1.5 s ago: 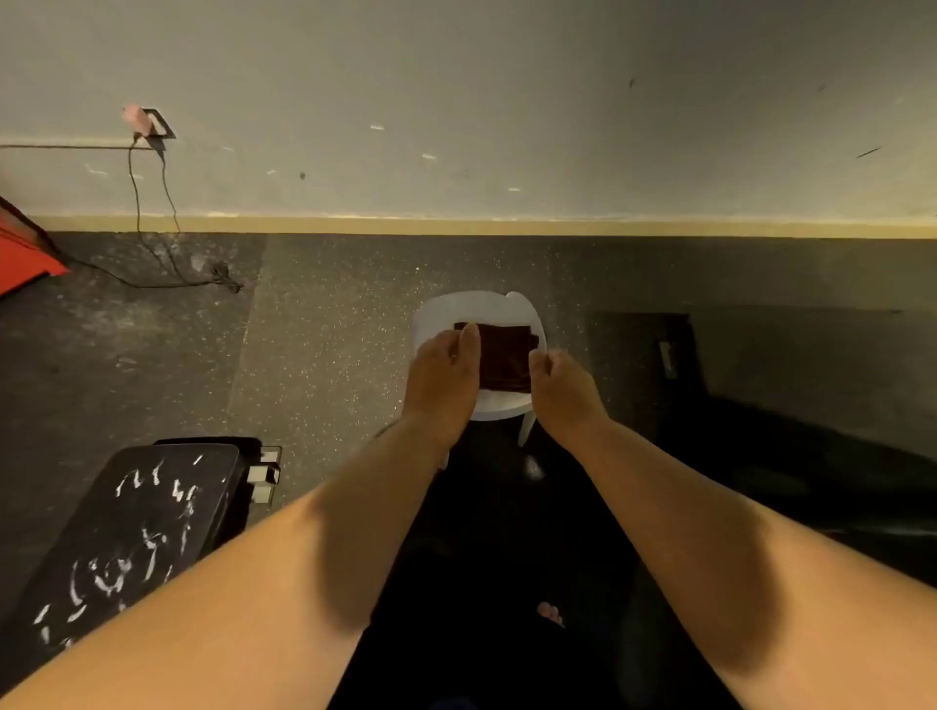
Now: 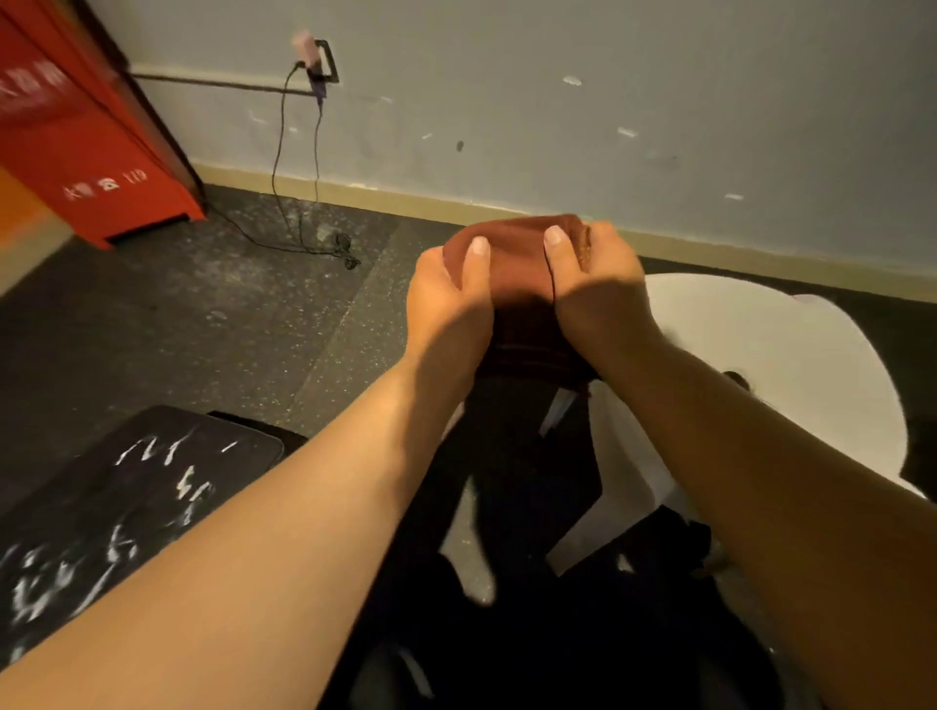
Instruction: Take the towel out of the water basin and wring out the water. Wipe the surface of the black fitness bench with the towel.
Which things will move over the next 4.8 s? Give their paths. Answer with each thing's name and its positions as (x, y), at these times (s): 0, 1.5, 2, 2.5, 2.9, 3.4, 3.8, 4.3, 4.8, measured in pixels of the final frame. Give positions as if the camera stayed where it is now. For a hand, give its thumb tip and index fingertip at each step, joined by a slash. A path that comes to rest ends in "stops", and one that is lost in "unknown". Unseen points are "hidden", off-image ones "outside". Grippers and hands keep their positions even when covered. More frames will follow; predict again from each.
reddish-brown towel: (520, 290) (129, 552) (32, 627) (15, 631) (10, 612) (11, 621) (13, 617) (15, 617) outside
left hand: (482, 243)/(509, 256) (58, 562)/(50, 582) outside outside outside outside outside outside outside
right hand: (553, 228)/(552, 249) (142, 507)/(165, 492) (63, 574)/(47, 532) outside outside/(12, 643) (24, 669)/outside (43, 654)/(22, 641) (36, 632)/(39, 623) (13, 690)/(37, 660)

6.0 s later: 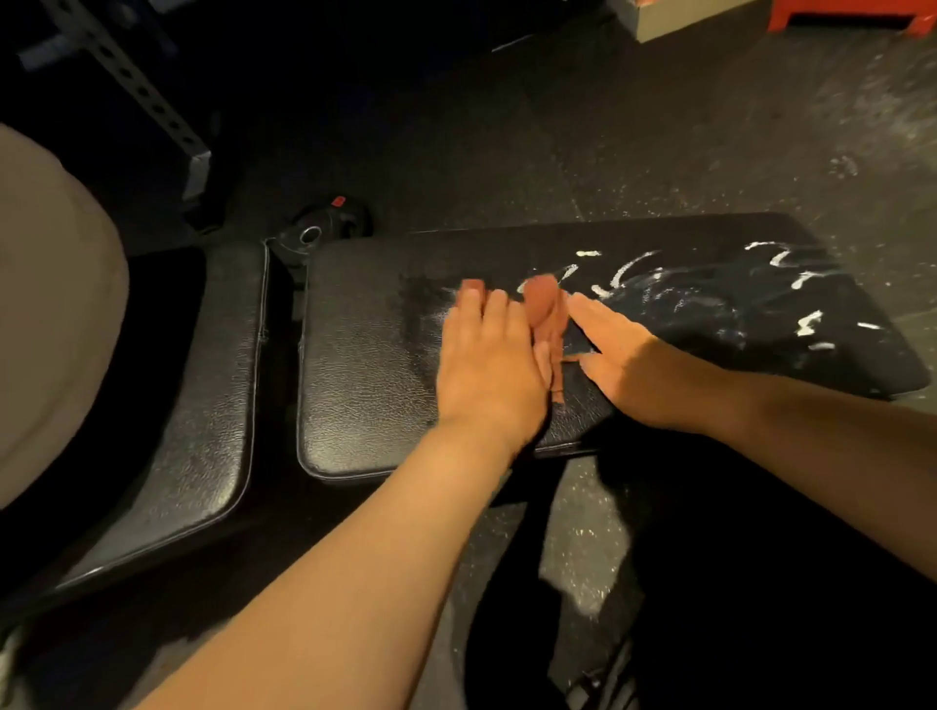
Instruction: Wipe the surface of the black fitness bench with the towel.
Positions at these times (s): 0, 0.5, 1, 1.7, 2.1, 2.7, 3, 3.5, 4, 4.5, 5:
reddish-brown towel: (530, 325) (482, 344) (499, 355) (499, 298) (571, 284) (652, 307) (671, 341) (764, 335) (808, 317) (758, 315) (791, 323)
left hand: (534, 333)/(511, 314) (497, 355)/(485, 312) (471, 360)/(507, 309) (461, 329)/(451, 280) (542, 337)/(541, 273) (611, 342)/(619, 292) (642, 356)/(660, 296) (714, 370)/(737, 316) (739, 365)/(758, 312) (740, 366)/(757, 314) (746, 370)/(759, 316)
right hand: (584, 359)/(564, 339) (514, 348)/(484, 288) (478, 372)/(473, 316) (487, 301)/(488, 259) (557, 304)/(559, 266) (690, 327)/(662, 316) (680, 364)/(663, 324) (802, 360)/(791, 320) (839, 337)/(827, 314) (777, 349)/(762, 306) (829, 346)/(818, 324)

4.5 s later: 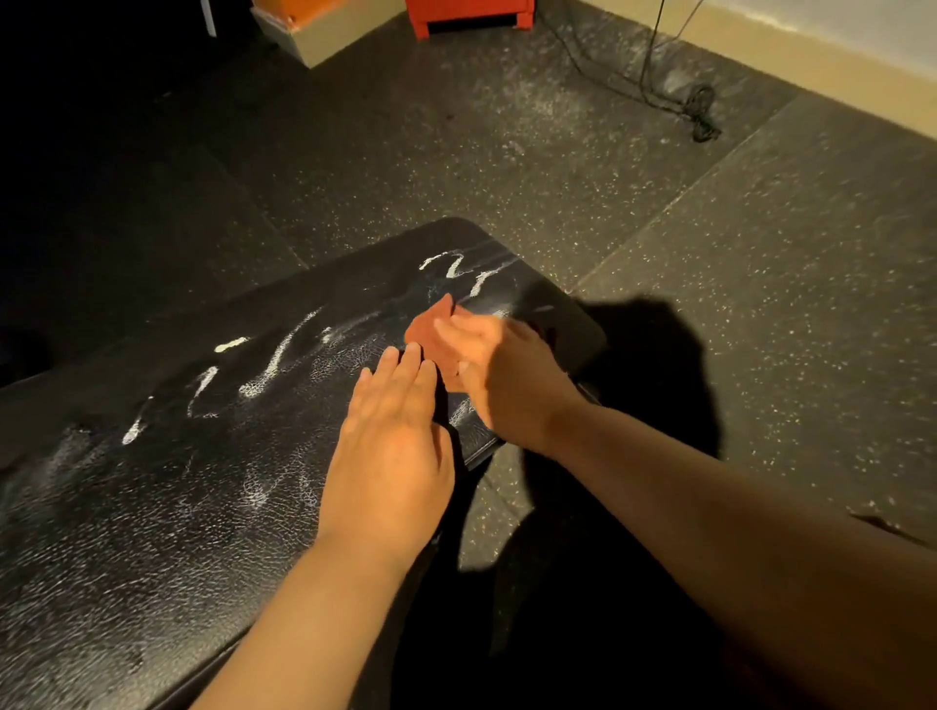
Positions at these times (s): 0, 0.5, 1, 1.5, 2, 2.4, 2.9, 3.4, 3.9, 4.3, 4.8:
reddish-brown towel: (444, 341) (483, 331) (477, 334) (399, 380) (415, 378) (375, 338) (398, 313) (437, 332) (440, 318) (446, 303) (411, 267)
left hand: (428, 417)/(425, 351) (435, 418)/(428, 352) (409, 434)/(409, 369) (386, 436)/(400, 360) (400, 369)/(431, 358) (372, 354)/(349, 317) (420, 314)/(389, 283) (467, 340)/(446, 299) (447, 317)/(458, 268) (463, 307)/(457, 267) (421, 264)/(413, 249)
right hand: (471, 370)/(447, 328) (518, 344)/(507, 322) (496, 356)/(493, 319) (419, 402)/(395, 363) (434, 362)/(421, 352) (489, 330)/(490, 287) (498, 309)/(500, 283) (504, 297)/(506, 269) (505, 306)/(511, 268) stops

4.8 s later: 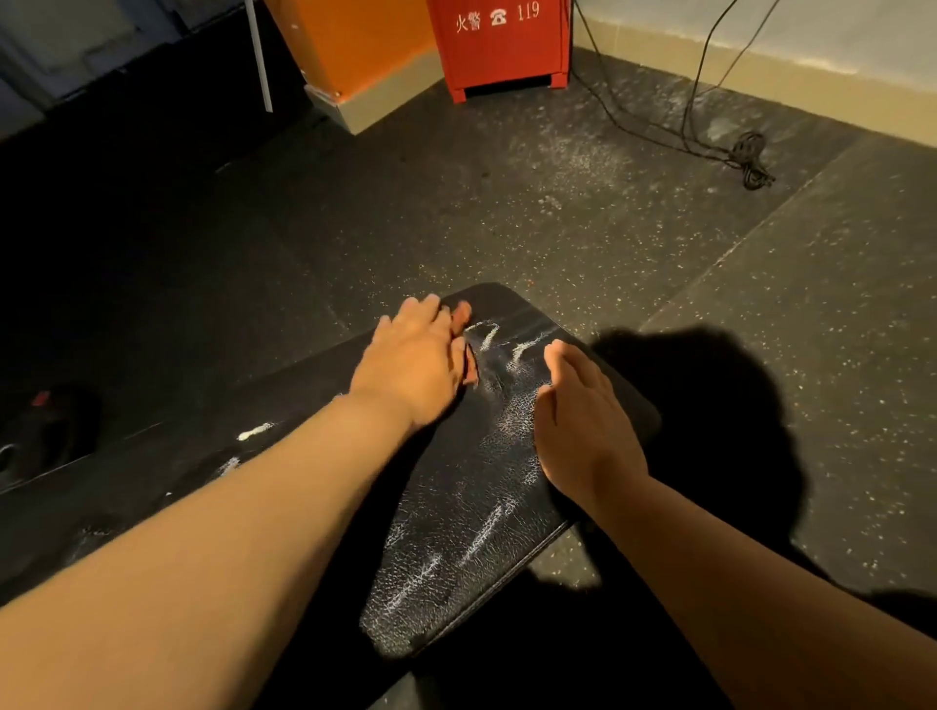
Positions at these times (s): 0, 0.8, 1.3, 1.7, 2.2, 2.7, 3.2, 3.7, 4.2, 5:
reddish-brown towel: (444, 340) (462, 320) (498, 314) (511, 303) (555, 341) (518, 355) (488, 303) (503, 300) (543, 343) (447, 410)
left hand: (453, 338)/(446, 320) (467, 321)/(455, 322) (514, 315)/(503, 315) (526, 304)/(520, 300) (576, 359)/(583, 346) (511, 362)/(522, 348) (483, 301)/(474, 298) (506, 296)/(497, 298) (550, 358)/(549, 336) (462, 447)/(447, 405)
right hand: (547, 384)/(554, 339) (573, 380)/(569, 340) (577, 377)/(574, 339) (583, 375)/(586, 335) (585, 377)/(593, 335) (583, 377)/(583, 338) (583, 376)/(584, 337) (586, 375)/(587, 333) (596, 381)/(588, 342) (552, 430)/(540, 397)

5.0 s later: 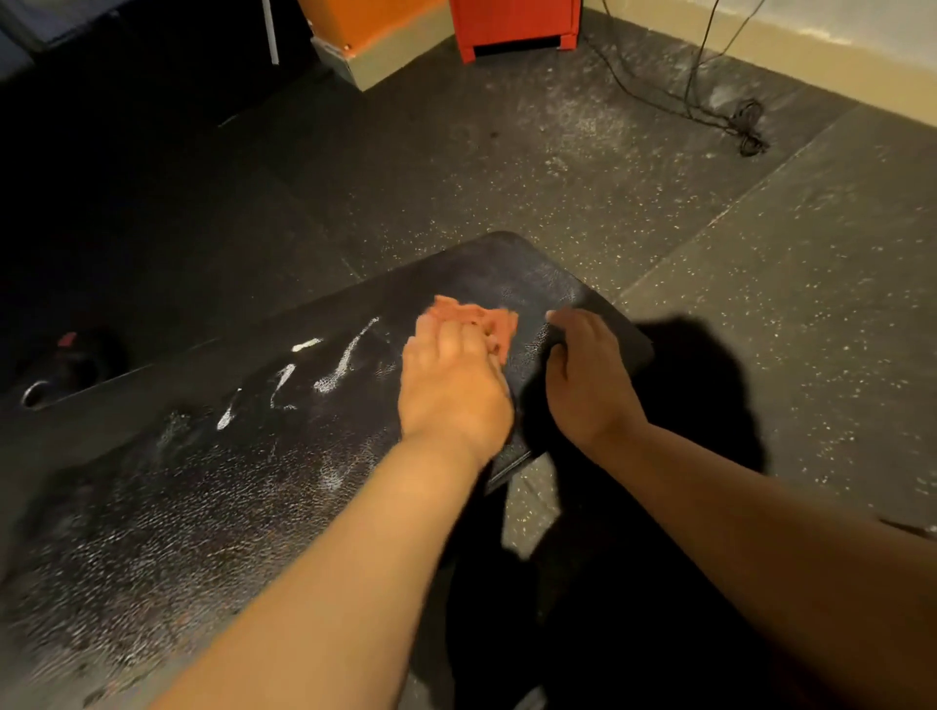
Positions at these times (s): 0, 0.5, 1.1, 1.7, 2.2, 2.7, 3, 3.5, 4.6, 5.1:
reddish-brown towel: (471, 331) (435, 390) (389, 443) (329, 447) (382, 407) (327, 460) (370, 403) (319, 429) (323, 339) (285, 380)
left hand: (485, 361)/(471, 329) (460, 423)/(450, 382) (286, 499)/(335, 429) (239, 551)/(259, 469) (245, 530)/(251, 475) (250, 524)/(251, 465) (246, 519)/(246, 458) (249, 522)/(253, 460) (252, 502)/(251, 430) (259, 518)/(258, 446)
right hand: (561, 349)/(550, 323) (450, 381)/(445, 414) (345, 510)/(341, 412) (329, 497)/(312, 467) (367, 437)/(354, 410) (309, 519)/(282, 487) (346, 448)/(329, 409) (315, 474)/(285, 439) (308, 359)/(301, 352) (297, 401)/(262, 388)

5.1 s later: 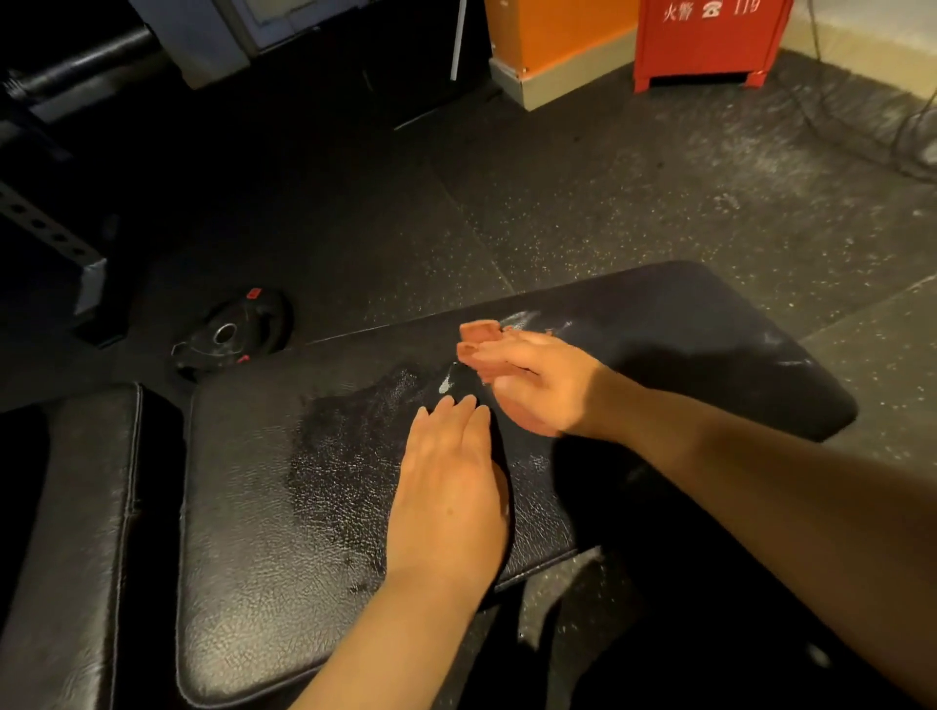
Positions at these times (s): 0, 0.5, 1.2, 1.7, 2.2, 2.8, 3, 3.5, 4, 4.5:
reddish-brown towel: (498, 362) (549, 351) (540, 404) (594, 404) (535, 456) (488, 482) (469, 485) (431, 413) (413, 349) (518, 380)
left hand: (468, 476)/(474, 413) (469, 497)/(477, 424) (473, 472)/(475, 420) (471, 457)/(478, 414) (466, 529)/(460, 470) (502, 500)/(450, 439) (443, 496)/(431, 460) (410, 433)/(389, 388) (396, 383)/(384, 352) (514, 410)/(524, 356)
right hand: (507, 382)/(475, 364) (536, 355)/(530, 322) (537, 402)/(524, 367) (582, 409)/(573, 387) (533, 483)/(504, 420) (502, 456)/(466, 409) (500, 459)/(480, 404) (533, 430)/(531, 370) (539, 424)/(533, 367) (556, 413)/(539, 378)

